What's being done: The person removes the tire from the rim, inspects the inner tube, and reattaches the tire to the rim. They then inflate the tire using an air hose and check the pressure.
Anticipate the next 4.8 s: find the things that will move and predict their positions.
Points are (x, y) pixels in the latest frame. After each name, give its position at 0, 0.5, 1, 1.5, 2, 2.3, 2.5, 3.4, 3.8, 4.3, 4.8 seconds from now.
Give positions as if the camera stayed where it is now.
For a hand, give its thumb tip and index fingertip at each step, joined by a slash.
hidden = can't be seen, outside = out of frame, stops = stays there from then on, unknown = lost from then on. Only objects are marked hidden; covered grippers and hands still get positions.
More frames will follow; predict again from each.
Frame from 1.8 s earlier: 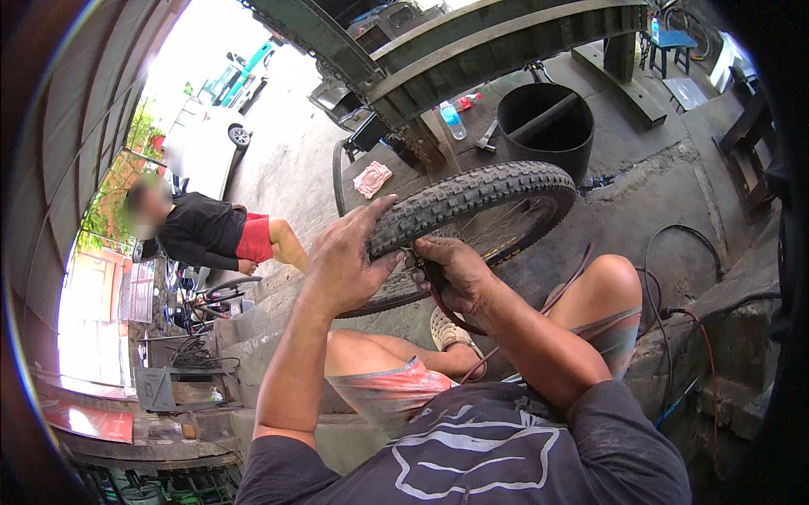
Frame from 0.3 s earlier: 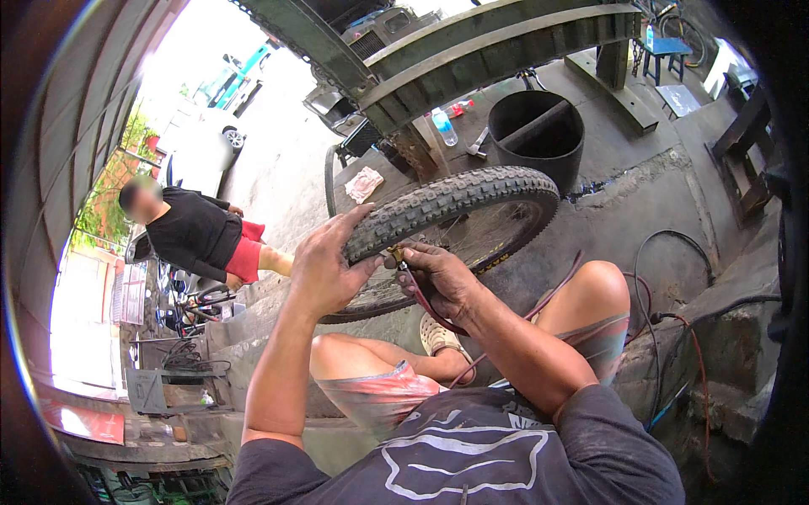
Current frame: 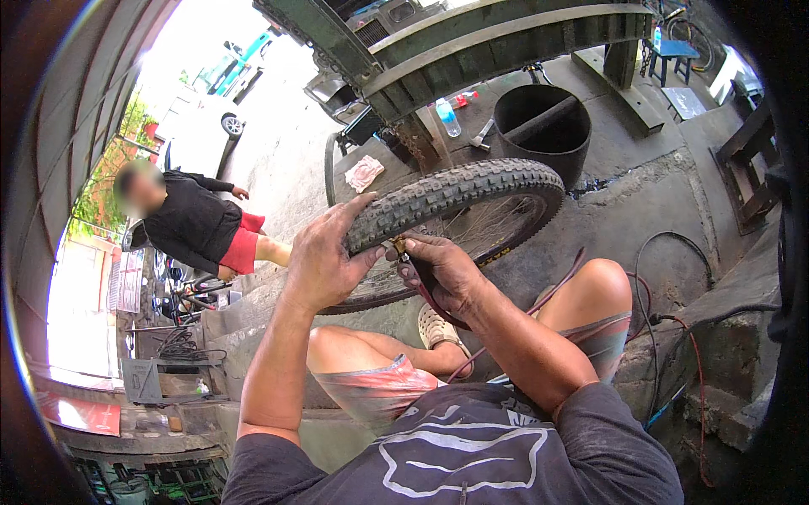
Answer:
right hand: (407, 240)/(389, 237) (405, 241)/(387, 238) (404, 241)/(390, 241) (405, 241)/(388, 242) (404, 240)/(389, 242) (407, 239)/(391, 243) (406, 240)/(390, 241) (408, 236)/(397, 246) (402, 238)/(394, 252) stops

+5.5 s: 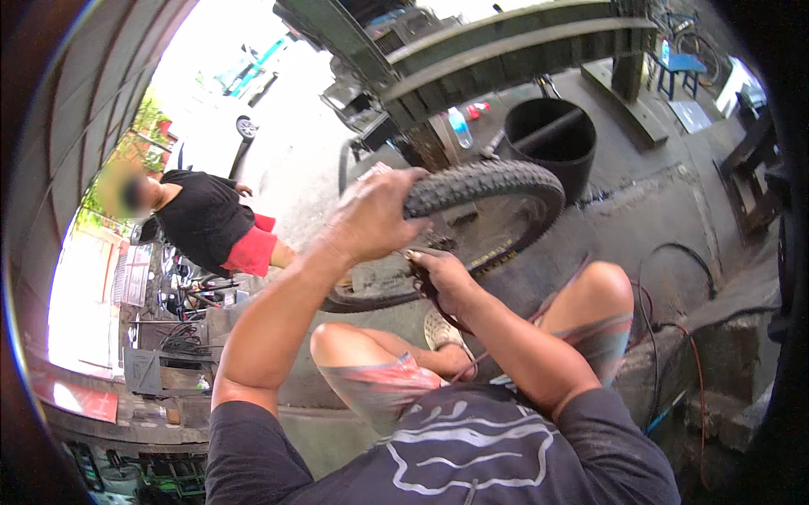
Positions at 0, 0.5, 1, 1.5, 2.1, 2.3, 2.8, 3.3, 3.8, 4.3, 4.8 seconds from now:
bicycle wheel with knobby black tire: (445, 231) (481, 217) (482, 222) (491, 221) stops
red air hose with brass nozzle: (440, 307) (438, 305) (442, 317) (441, 322) (440, 322) (441, 323) (441, 326) (440, 323) (441, 329) (438, 321) (435, 323)
left hand: (423, 222)/(419, 169) (410, 239)/(389, 198) (405, 249)/(382, 212) (413, 252)/(389, 211) (420, 248)/(394, 209) (419, 248)/(395, 207) (418, 250)/(393, 207) (418, 250)/(393, 208) (402, 245)/(381, 211) (409, 253)/(389, 216) (411, 251)/(388, 213)
right hand: (407, 257)/(397, 262) (414, 244)/(403, 245) (407, 254)/(394, 259) (408, 254)/(394, 257) (410, 250)/(397, 258) (411, 250)/(397, 257) (409, 254)/(395, 261) (408, 252)/(396, 260) (416, 259)/(404, 263) (409, 252)/(396, 259) (405, 253)/(392, 259)

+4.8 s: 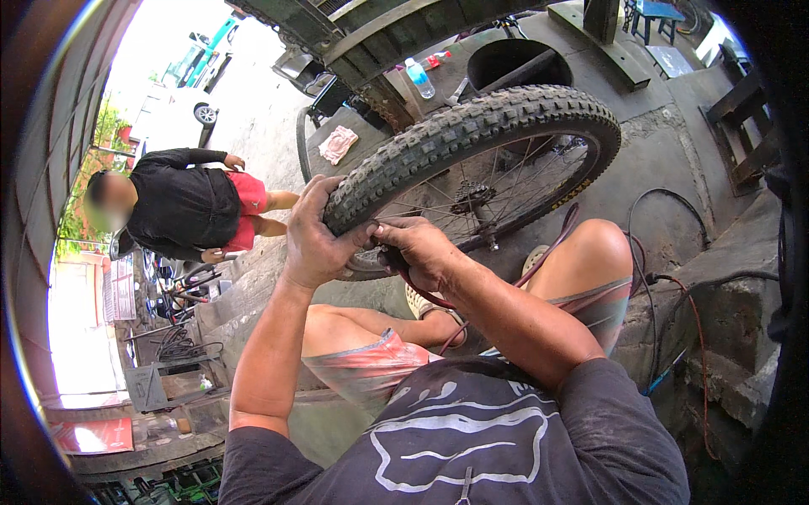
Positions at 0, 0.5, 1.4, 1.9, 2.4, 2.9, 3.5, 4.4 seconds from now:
bicycle wheel with knobby black tire: (470, 184) (472, 180) (443, 185) (479, 193) (463, 197) (427, 193) (412, 188) (402, 182)
red air hose with brass nozzle: (420, 289) (420, 291) (537, 220) (637, 204) (591, 205) stops
left hand: (378, 225)/(347, 184) (377, 221)/(348, 181) (373, 195)/(351, 155) (395, 194)/(373, 150) (353, 209)/(333, 169) (350, 225)/(298, 160) (346, 220)/(318, 200) (365, 177)/(332, 135)
right hand: (375, 225)/(360, 233) (373, 223)/(360, 232) (477, 163)/(467, 157) (676, 212)/(676, 209) (591, 156)/(596, 101) (451, 136)/(418, 75) (474, 137)/(484, 90) (460, 133)/(438, 65)

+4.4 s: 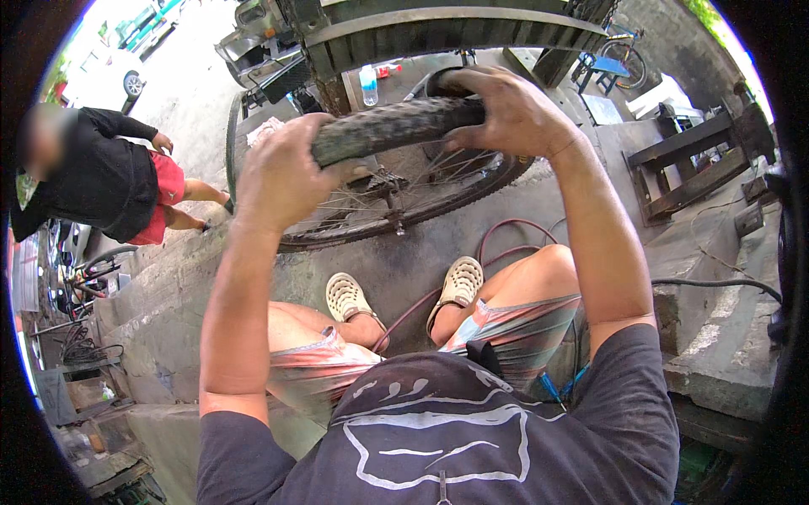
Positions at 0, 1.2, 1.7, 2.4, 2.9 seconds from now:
bicycle wheel with knobby black tire: (386, 177) (401, 190) (390, 184) (395, 178) (395, 181)
left hand: (346, 165)/(324, 114) (288, 236)/(267, 178) (349, 182)/(319, 141) (291, 190)/(254, 125) (332, 165)/(299, 124)
right hand: (451, 143)/(447, 79) (475, 173)/(480, 121) (449, 172)/(444, 109) (417, 151)/(415, 96) (434, 141)/(445, 93)

